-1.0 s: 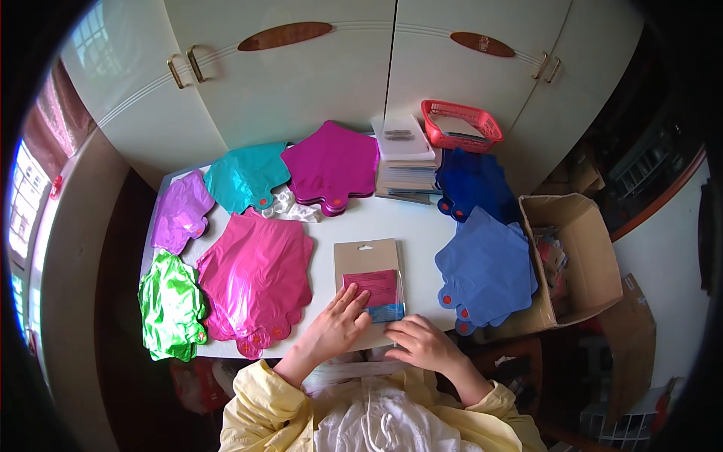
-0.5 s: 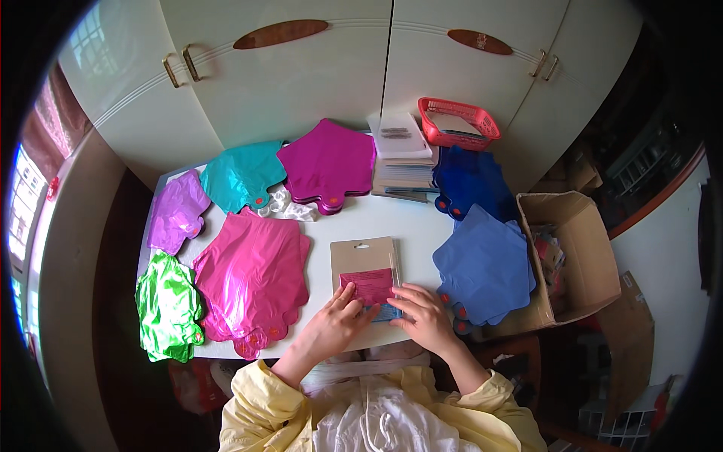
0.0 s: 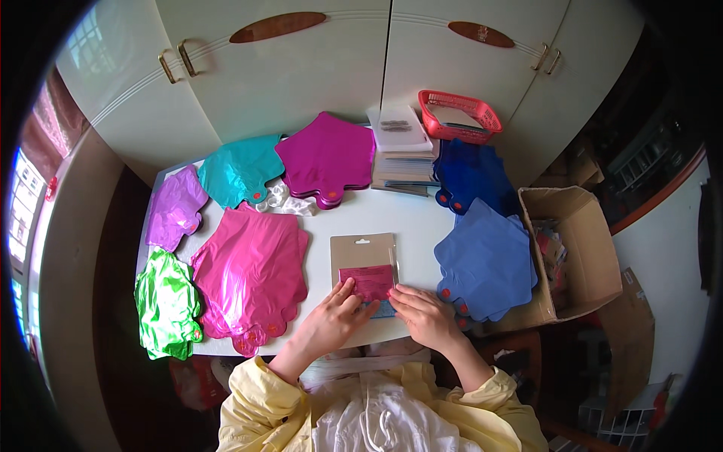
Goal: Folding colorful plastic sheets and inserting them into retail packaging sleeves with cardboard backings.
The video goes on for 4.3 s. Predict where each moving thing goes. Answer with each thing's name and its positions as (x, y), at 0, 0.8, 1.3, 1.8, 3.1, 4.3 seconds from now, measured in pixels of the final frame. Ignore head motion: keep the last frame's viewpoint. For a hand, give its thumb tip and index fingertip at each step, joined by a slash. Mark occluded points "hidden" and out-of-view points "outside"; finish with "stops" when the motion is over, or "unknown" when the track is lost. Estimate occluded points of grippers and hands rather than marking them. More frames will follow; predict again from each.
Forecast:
retail sleeve with cardboard backing and folded pink sheet: (364, 275) (361, 276) (362, 280) (355, 293) (353, 296) (358, 292)
left hand: (357, 320)/(376, 302) (394, 332)/(390, 331) (383, 342)/(383, 338) (292, 348)/(289, 347) (329, 334)/(314, 328) (345, 336)/(343, 332)
right hand: (401, 312)/(394, 300) (406, 314)/(392, 300) (407, 327)/(390, 305) (400, 341)/(386, 316) (388, 327)/(388, 304) (400, 321)/(390, 331)

